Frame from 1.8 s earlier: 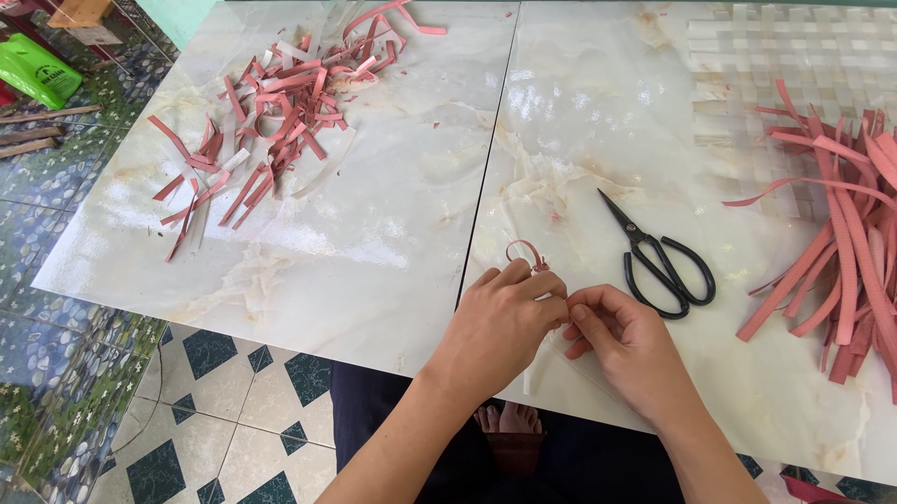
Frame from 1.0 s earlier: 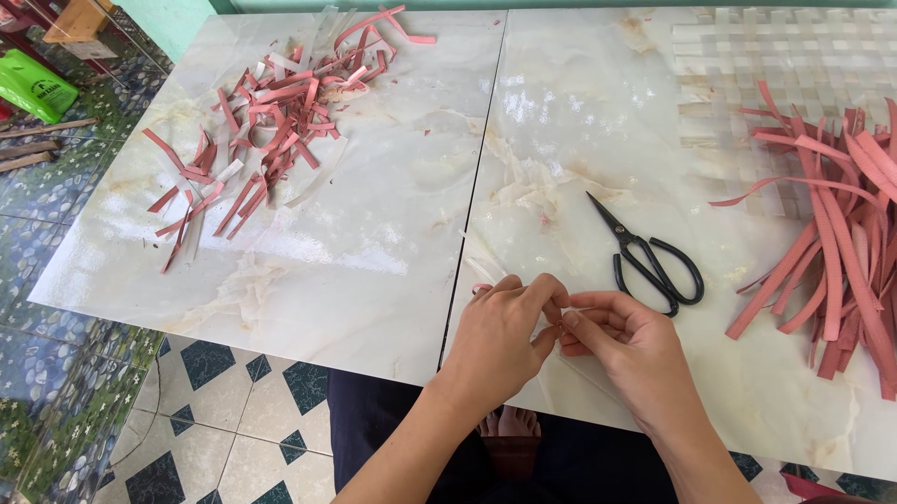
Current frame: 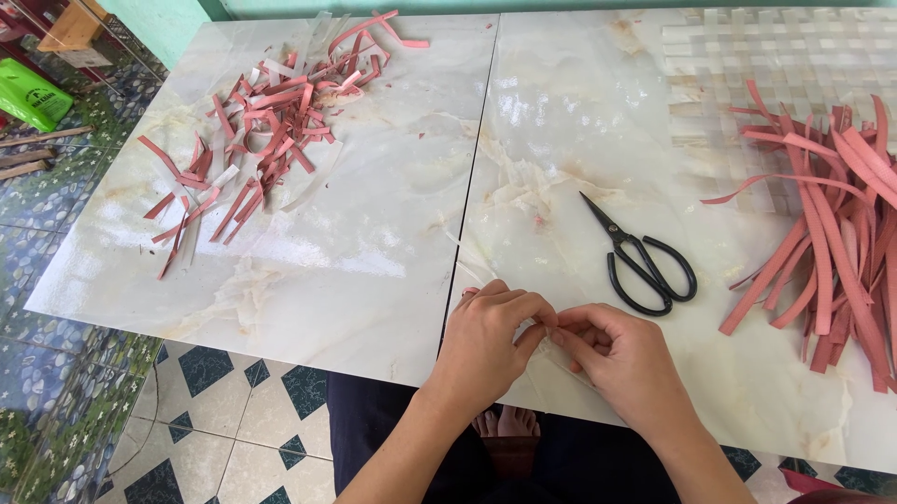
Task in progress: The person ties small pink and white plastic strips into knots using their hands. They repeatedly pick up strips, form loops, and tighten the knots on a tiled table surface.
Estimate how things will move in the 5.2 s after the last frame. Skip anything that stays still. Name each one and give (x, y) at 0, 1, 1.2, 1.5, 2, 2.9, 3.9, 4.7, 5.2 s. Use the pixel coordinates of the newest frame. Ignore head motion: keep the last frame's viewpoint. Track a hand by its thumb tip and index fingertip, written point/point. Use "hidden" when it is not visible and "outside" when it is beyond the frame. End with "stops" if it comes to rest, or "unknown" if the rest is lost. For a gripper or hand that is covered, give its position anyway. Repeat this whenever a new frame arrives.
knotted white plastic strip with pink loop: (475, 290) (519, 286) (528, 294) (533, 296) (527, 304) (525, 283) (526, 226) (532, 228) (534, 233)
left hand: (541, 324)/(548, 325) (512, 319)/(533, 322) (532, 328)/(530, 332) (534, 335)/(529, 341) (533, 345)/(531, 348) (475, 323)/(495, 313) (535, 311)/(522, 311) (522, 295)/(521, 284) (521, 283)/(540, 304)
right hand: (552, 333)/(546, 329) (559, 332)/(559, 340) (577, 333)/(580, 340) (589, 332)/(595, 340) (592, 326)/(597, 332) (514, 301)/(535, 299) (508, 231)/(513, 245) (516, 231)/(522, 238) (519, 249)/(517, 239)

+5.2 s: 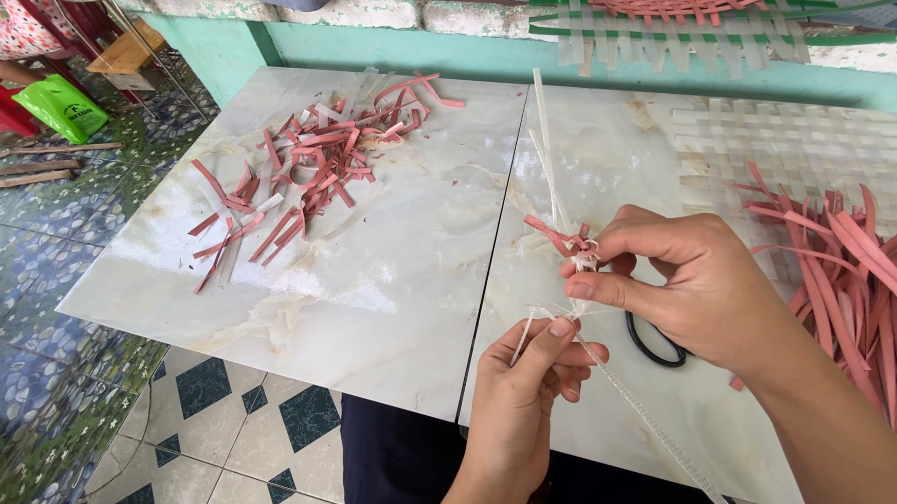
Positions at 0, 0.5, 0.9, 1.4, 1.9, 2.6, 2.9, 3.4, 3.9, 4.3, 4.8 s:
knotted white plastic strip with pink loop: (583, 277) (599, 276) (616, 282) (614, 282) (625, 282) (617, 302) (608, 300) (616, 309) (608, 315) (592, 324) (599, 334)
left hand: (568, 320)/(581, 340) (578, 329)/(584, 339) (595, 342)/(589, 319) (586, 340)/(581, 332) (562, 327)/(583, 322) (574, 345)/(578, 358) (566, 343)/(566, 348) (583, 348)/(584, 356) (577, 338)/(582, 341) (587, 360)/(583, 367) (588, 351)/(587, 358)
right hand: (571, 290)/(569, 282) (588, 285)/(595, 284) (605, 299)/(604, 292) (598, 298)/(605, 301) (612, 284)/(592, 304) (608, 315)/(593, 314) (607, 341)/(601, 358) (606, 348)/(597, 359) (609, 355)/(603, 359) (611, 357)/(604, 359) (604, 365)/(602, 357)

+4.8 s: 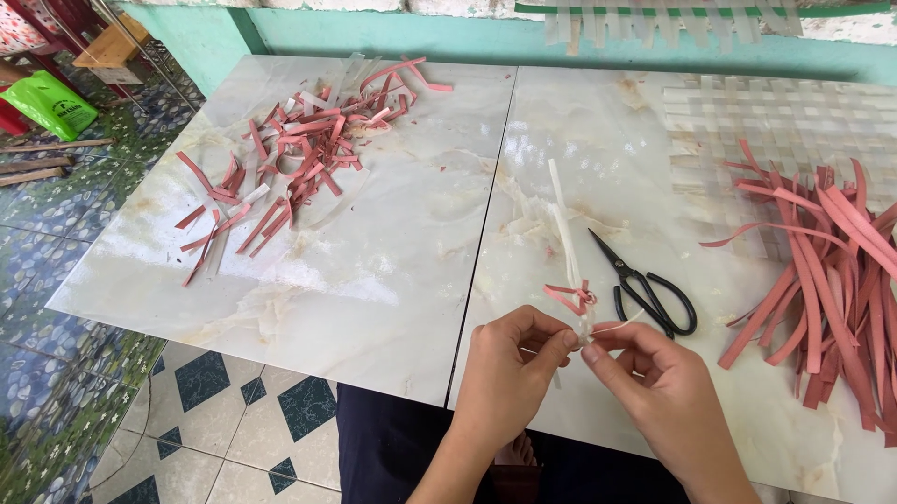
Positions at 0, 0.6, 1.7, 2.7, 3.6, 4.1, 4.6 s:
knotted white plastic strip with pink loop: (584, 319) (610, 311) (583, 312) (584, 317) (567, 329) (542, 327) (514, 311)
left hand: (572, 336)/(572, 344) (577, 351)/(574, 330) (581, 348)/(588, 335) (570, 349)/(581, 344) (564, 365)/(558, 387) (547, 358)/(541, 370) (524, 332)/(517, 345)
right hand: (590, 350)/(588, 342) (598, 351)/(591, 358) (596, 354)/(587, 366) (588, 358)/(584, 354) (600, 362)/(602, 355) (577, 357)/(579, 355) (557, 334)/(562, 344)

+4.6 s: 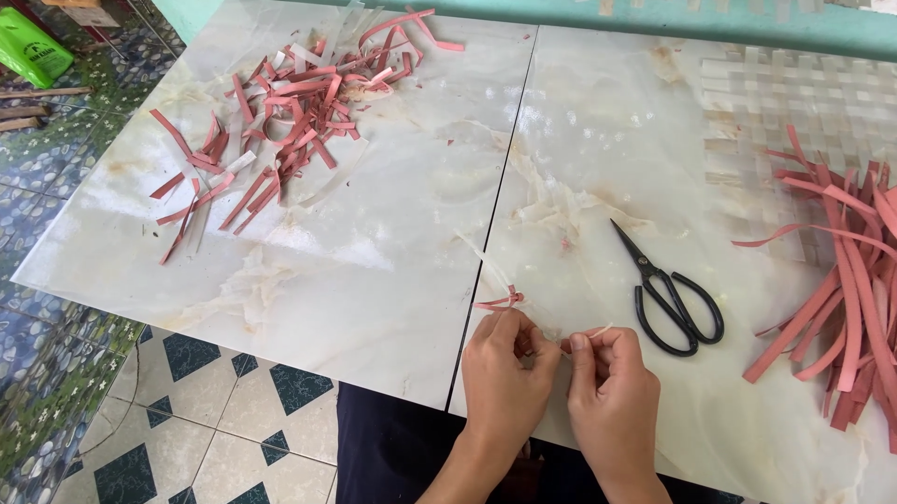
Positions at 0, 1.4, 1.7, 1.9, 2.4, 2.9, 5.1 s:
knotted white plastic strip with pink loop: (530, 314) (548, 293) (547, 293) (550, 300) (559, 300) (558, 304) (549, 335)
left hand: (539, 337)/(531, 352) (537, 326)/(531, 336) (542, 328)/(531, 339) (539, 319)/(533, 333) (558, 326)/(556, 331) (549, 333)/(553, 335) (550, 367)/(548, 375)
right hand: (576, 342)/(581, 352) (567, 340)/(545, 329) (576, 337)/(548, 332) (576, 333)/(552, 351) (578, 328)/(584, 320) (578, 328)/(568, 318) (561, 349)/(561, 366)

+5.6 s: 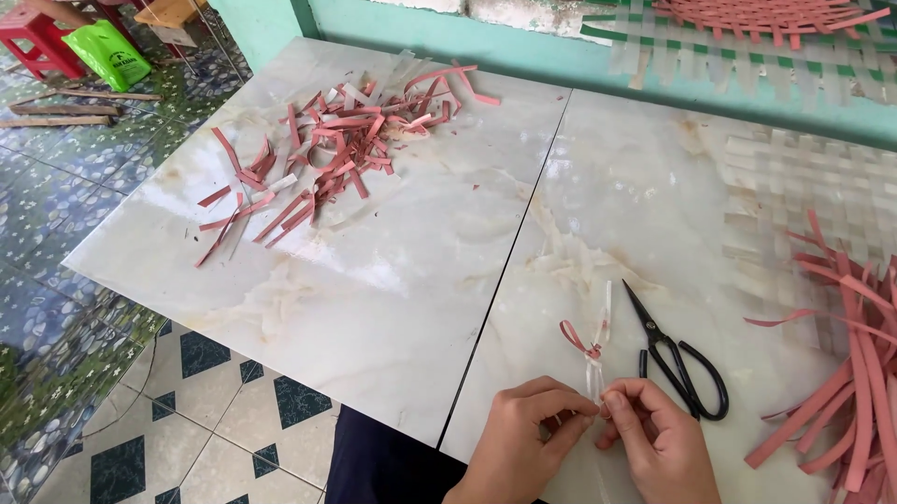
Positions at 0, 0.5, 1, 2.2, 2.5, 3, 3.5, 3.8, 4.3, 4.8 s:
left hand: (587, 419)/(600, 413) (599, 410)/(592, 411) (598, 406)/(599, 399) (599, 407)/(588, 415) (595, 408)/(588, 420) (600, 412)/(596, 420) (595, 405)/(593, 416) (595, 409)/(592, 415) (605, 416)/(603, 414) (607, 412)/(608, 419)
right hand: (613, 398)/(601, 407) (612, 399)/(600, 411) (610, 399)/(600, 403) (616, 404)/(607, 416) (616, 405)/(607, 417) (620, 431)/(617, 400) (621, 426)/(609, 398) (619, 419)/(605, 404) (619, 414)/(611, 407) (612, 422)/(603, 411)

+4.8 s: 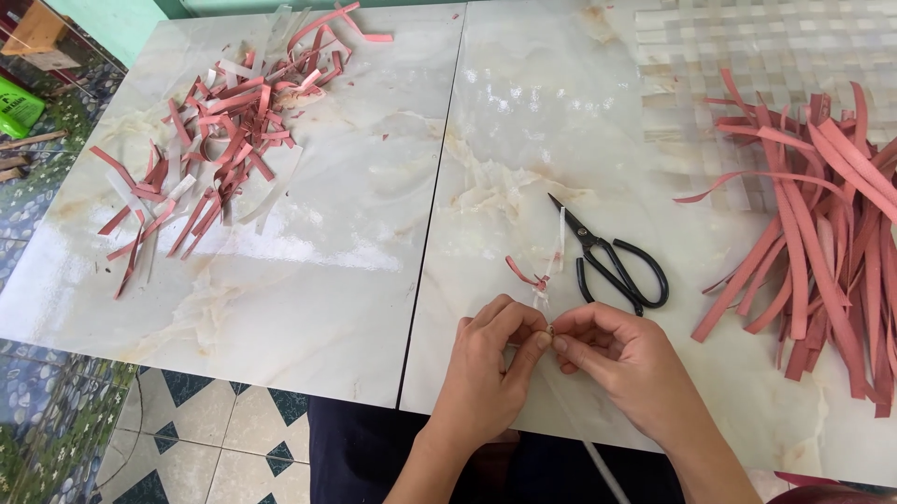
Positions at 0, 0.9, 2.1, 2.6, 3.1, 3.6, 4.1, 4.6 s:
left hand: (544, 336)/(546, 343) (545, 328)/(542, 336) (546, 329)/(545, 340) (551, 336)/(544, 320) (544, 330)/(541, 324) (536, 329)/(537, 327) (532, 341)/(520, 352) (501, 336)/(511, 360)

